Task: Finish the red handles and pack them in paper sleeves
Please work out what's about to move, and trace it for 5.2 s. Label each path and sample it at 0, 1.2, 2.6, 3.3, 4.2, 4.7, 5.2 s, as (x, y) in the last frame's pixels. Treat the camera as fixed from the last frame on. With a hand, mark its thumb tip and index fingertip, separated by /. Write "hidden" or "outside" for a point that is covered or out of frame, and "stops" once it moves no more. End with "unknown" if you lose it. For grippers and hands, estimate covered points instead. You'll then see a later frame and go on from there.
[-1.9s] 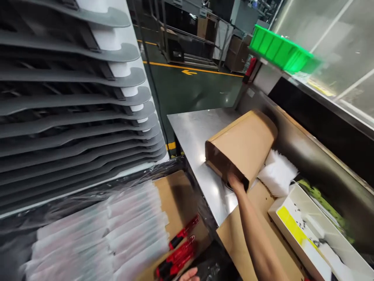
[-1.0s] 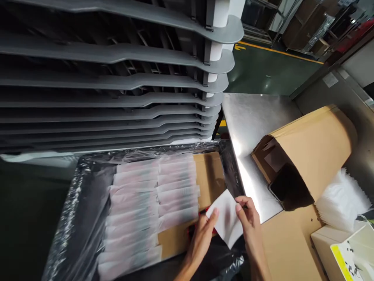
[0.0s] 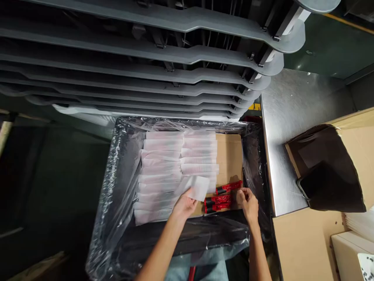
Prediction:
white paper sleeve: (193, 187) (209, 192) (212, 194) (222, 199) (226, 227) (204, 224) (190, 205)
red handle with black grip: hidden (235, 206) (232, 206) (233, 212) (231, 214) (219, 206) hidden
left hand: (198, 188)/(198, 183) (209, 184)/(207, 187) (207, 189)/(208, 184) (214, 191)/(216, 190) (226, 206)/(233, 211) (226, 215)/(225, 215) (190, 203)/(197, 202)

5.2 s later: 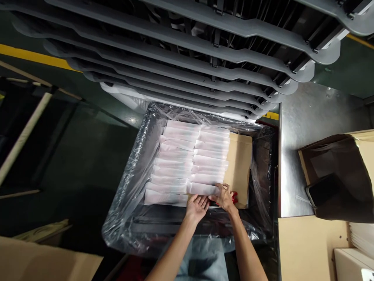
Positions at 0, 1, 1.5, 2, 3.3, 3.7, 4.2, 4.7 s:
white paper sleeve: (203, 189) (223, 188) stops
white paper sleeve: hidden hidden (270, 205) (232, 202) (202, 184) (206, 182) (223, 182) (228, 180)
red handle with black grip: (233, 195) (233, 195) (233, 195) hidden (231, 196) (222, 198) (252, 195) (248, 205)
left hand: (197, 193)/(203, 193) (245, 194)/(244, 191) (257, 207)/(258, 191) (232, 192)/(232, 190) (197, 182)/(198, 176) (205, 183)/(204, 176) (222, 181)/(220, 181) (230, 176)/(227, 179)

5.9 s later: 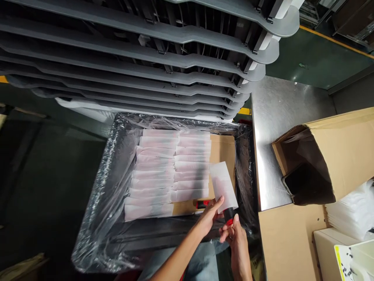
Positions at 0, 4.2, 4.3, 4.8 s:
white paper sleeve: hidden (295, 162) (277, 166) (226, 199)
right hand: (236, 216)/(224, 230) (298, 154)/(294, 159) (285, 163)/(281, 171) (221, 194)/(223, 204)

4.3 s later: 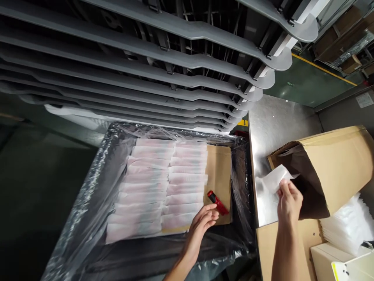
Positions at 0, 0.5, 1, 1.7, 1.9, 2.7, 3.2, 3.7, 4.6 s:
white paper sleeve: (275, 180) (226, 215) (205, 208) (165, 212) (127, 212) (190, 206) (223, 196) (243, 200) (247, 218)
red handle with black grip: (218, 203) (218, 203) (217, 203) (217, 202) (219, 204) (212, 229) (251, 240) (257, 247) (247, 234)
left hand: (213, 211)/(215, 207) (225, 227)/(230, 213) (201, 207)/(204, 206) (163, 213)/(166, 204) (127, 215)/(128, 203) (183, 203)/(182, 202) (227, 199)/(222, 193) (254, 211)/(249, 206) (245, 222)/(245, 223)
right hand: (282, 177)/(279, 185) (221, 210)/(222, 221) (213, 225)/(215, 209) (216, 205)/(218, 204) (207, 197)/(211, 192) (229, 243)/(223, 249) (271, 276)/(256, 273) outside/(259, 280) (266, 259)/(245, 268)

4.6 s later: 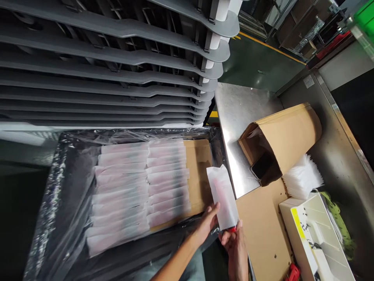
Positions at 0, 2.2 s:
white paper sleeve: (223, 196) (173, 221)
left hand: (220, 199)/(222, 200) (154, 223)/(162, 223)
right hand: (239, 222)/(225, 234) (191, 212)/(193, 208)

